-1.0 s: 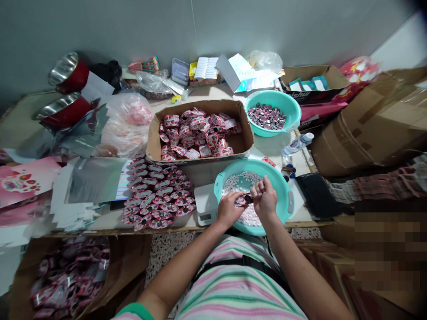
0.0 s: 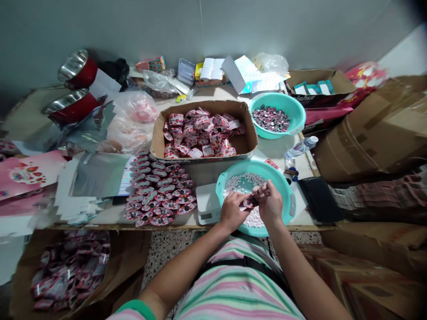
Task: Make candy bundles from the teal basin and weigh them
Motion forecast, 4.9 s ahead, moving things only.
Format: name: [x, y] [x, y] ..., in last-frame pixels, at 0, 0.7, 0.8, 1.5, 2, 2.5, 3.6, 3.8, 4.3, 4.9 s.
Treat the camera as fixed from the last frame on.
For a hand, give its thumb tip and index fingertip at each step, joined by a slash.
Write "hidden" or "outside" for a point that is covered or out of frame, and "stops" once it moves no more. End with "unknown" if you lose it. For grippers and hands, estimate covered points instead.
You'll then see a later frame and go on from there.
small pink candy container: [249, 203] [179, 231] [177, 230] [184, 226] [208, 198] stops
left hand: [251, 208]/[252, 196] [180, 235]/[177, 226] [176, 236]/[174, 226] [177, 234]/[182, 222] [203, 206]/[205, 197] [207, 207]/[206, 193] [192, 223]/[190, 211] [193, 224]/[190, 211] [181, 234]/[179, 225] [174, 238]/[173, 229]
right hand: [269, 180]/[265, 191] [268, 189]/[268, 197] [265, 191]/[264, 200] [268, 215]/[268, 222] [247, 213]/[249, 210] [250, 212]/[250, 211] [262, 205]/[262, 207] [255, 206]/[256, 207] [252, 206]/[251, 210] [254, 202]/[255, 204]

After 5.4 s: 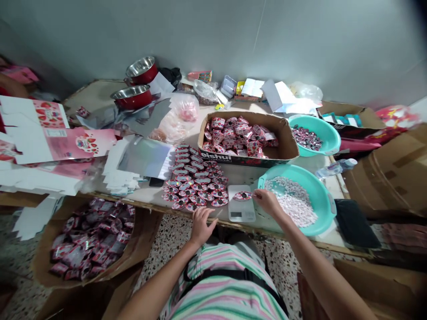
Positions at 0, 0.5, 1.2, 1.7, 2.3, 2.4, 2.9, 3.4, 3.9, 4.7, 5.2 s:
left hand: [215, 219]/[215, 212] [210, 222]/[209, 215] [210, 211]/[209, 205] [218, 227]/[216, 221] [221, 241]/[218, 235] [223, 241]/[220, 235] [226, 244]/[223, 238] [224, 246]/[221, 239] [223, 242]/[221, 236] [222, 238]/[219, 232] [215, 236]/[214, 231]
right hand: [255, 196]/[254, 199] [249, 194]/[250, 197] [281, 204]/[280, 203] [251, 191]/[248, 192] [252, 191]/[248, 188] [253, 191]/[250, 187] [257, 192]/[255, 191] [248, 196]/[244, 194] [271, 202]/[271, 202] [273, 191]/[271, 191] [245, 193]/[245, 195]

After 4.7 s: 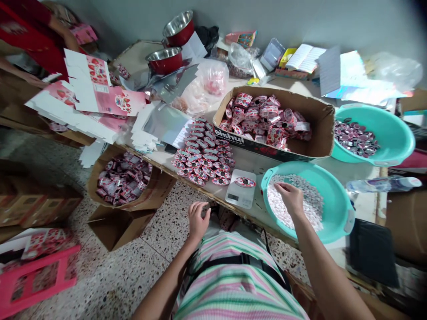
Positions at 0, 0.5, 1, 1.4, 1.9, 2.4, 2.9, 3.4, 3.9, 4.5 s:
left hand: [209, 210]/[208, 205] [204, 207]/[204, 202] [201, 206]/[201, 202] [200, 207]/[200, 202] [204, 205]/[204, 201] [204, 205]/[204, 200] [203, 206]/[203, 201] [202, 206]/[203, 202] [206, 206]/[206, 202] [209, 206]/[209, 201]
right hand: [276, 185]/[275, 185] [244, 178]/[245, 181] [243, 179]/[245, 181] [245, 180]/[245, 181] [253, 180]/[253, 180] [244, 181]/[243, 180] [244, 183]/[242, 182] [254, 179]/[253, 178] [272, 198]/[274, 200] [275, 198]/[275, 202]

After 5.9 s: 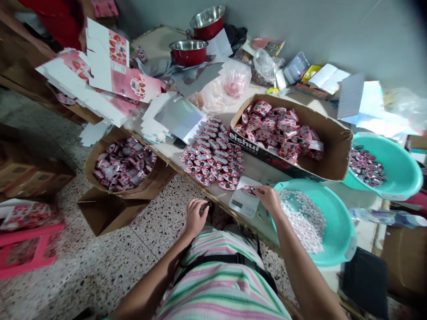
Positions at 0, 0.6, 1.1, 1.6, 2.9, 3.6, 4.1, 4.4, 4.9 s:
left hand: [207, 208]/[208, 204] [211, 206]/[211, 202] [210, 206]/[211, 202] [209, 207]/[210, 203] [216, 208]/[217, 204] [219, 208]/[220, 204] [218, 205]/[219, 202] [212, 203]/[213, 199] [206, 198]/[208, 195]
right hand: [255, 190]/[253, 189] [263, 190]/[262, 190] [261, 189]/[261, 190] [255, 190]/[252, 188] [278, 213]/[278, 215] [281, 215]/[279, 216] [279, 198]/[277, 196] [262, 189]/[260, 187] [264, 193]/[262, 192]

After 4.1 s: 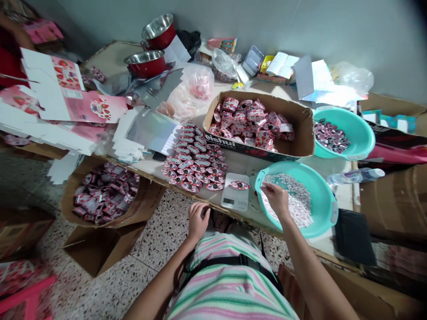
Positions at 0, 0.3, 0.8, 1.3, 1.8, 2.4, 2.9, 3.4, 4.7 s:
small pink candy container: [239, 186] [239, 186] [239, 186] [239, 186] [239, 186] [238, 186] [276, 187] [283, 190] [236, 208]
left hand: [208, 210]/[209, 206] [203, 209]/[203, 205] [196, 206]/[197, 203] [204, 202]/[206, 198] [225, 192]/[226, 188] [234, 191]/[237, 184] [269, 189]/[273, 179] [284, 195]/[274, 182] [234, 210]/[231, 201]
right hand: [263, 187]/[262, 185] [246, 183]/[245, 181] [249, 186]/[248, 185] [277, 204]/[276, 203] [302, 218]/[299, 216] [314, 227]/[310, 222] [308, 220]/[303, 216] [313, 222]/[306, 218] [301, 214]/[297, 208]

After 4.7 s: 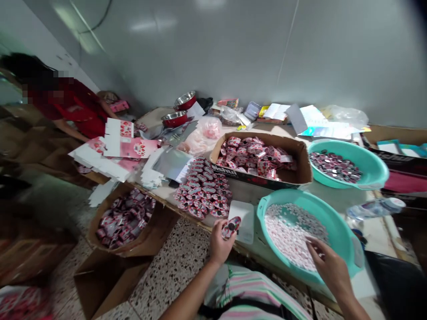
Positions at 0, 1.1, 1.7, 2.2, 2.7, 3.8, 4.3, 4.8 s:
small pink candy container: [231, 228] [206, 215] [207, 211] [207, 211] hidden hidden hidden hidden
small pink candy container: hidden hidden hidden hidden [261, 160] [248, 201] [268, 222] [278, 225]
handful of pale pink candies: hidden hidden hidden hidden hidden hidden [281, 232] [298, 229]
left hand: [233, 233]/[230, 223] [210, 224]/[214, 208] [219, 223]/[221, 206] [235, 169]/[236, 158] [264, 164]/[268, 158] [251, 206]/[250, 197] [268, 226]/[268, 215] [280, 233]/[279, 219]
right hand: [307, 245]/[307, 241] [286, 254]/[291, 254] [280, 250]/[286, 249] [282, 245]/[278, 239] [280, 238]/[276, 236] unknown

